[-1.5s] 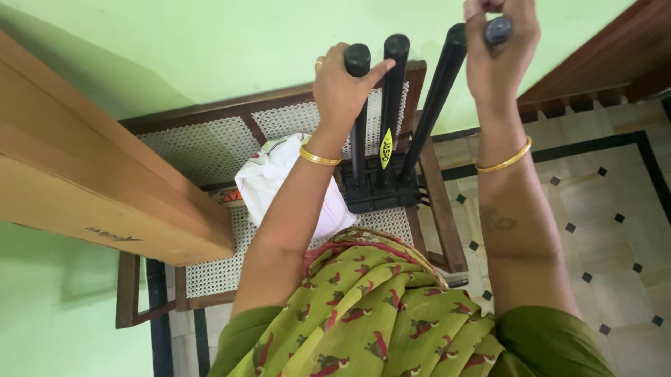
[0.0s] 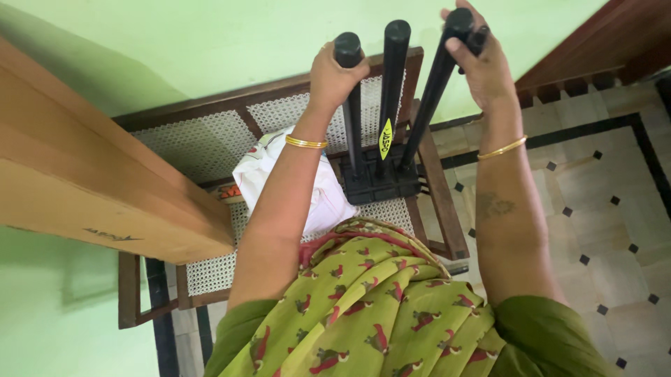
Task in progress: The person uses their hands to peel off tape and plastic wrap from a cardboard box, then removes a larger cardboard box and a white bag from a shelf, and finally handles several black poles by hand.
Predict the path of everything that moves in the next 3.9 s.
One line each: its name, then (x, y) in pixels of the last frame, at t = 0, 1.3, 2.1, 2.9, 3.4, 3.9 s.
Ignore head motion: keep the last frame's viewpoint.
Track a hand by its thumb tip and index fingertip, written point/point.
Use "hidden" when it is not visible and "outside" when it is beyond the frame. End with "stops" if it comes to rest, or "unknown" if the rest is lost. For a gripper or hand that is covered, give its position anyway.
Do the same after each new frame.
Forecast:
small black cricket bail: (475, 44) outside (426, 23) hidden hidden hidden
small black cricket bail: hidden hidden hidden hidden (332, 72) (385, 24)
left hand: (368, 63)/(357, 59) (367, 67)/(358, 60) (366, 68)/(357, 61) (365, 69)/(355, 62) (310, 47)/(312, 46) (325, 16)/(335, 17)
right hand: (444, 44)/(459, 7) (439, 21)/outside (427, 31)/(418, 4) unknown

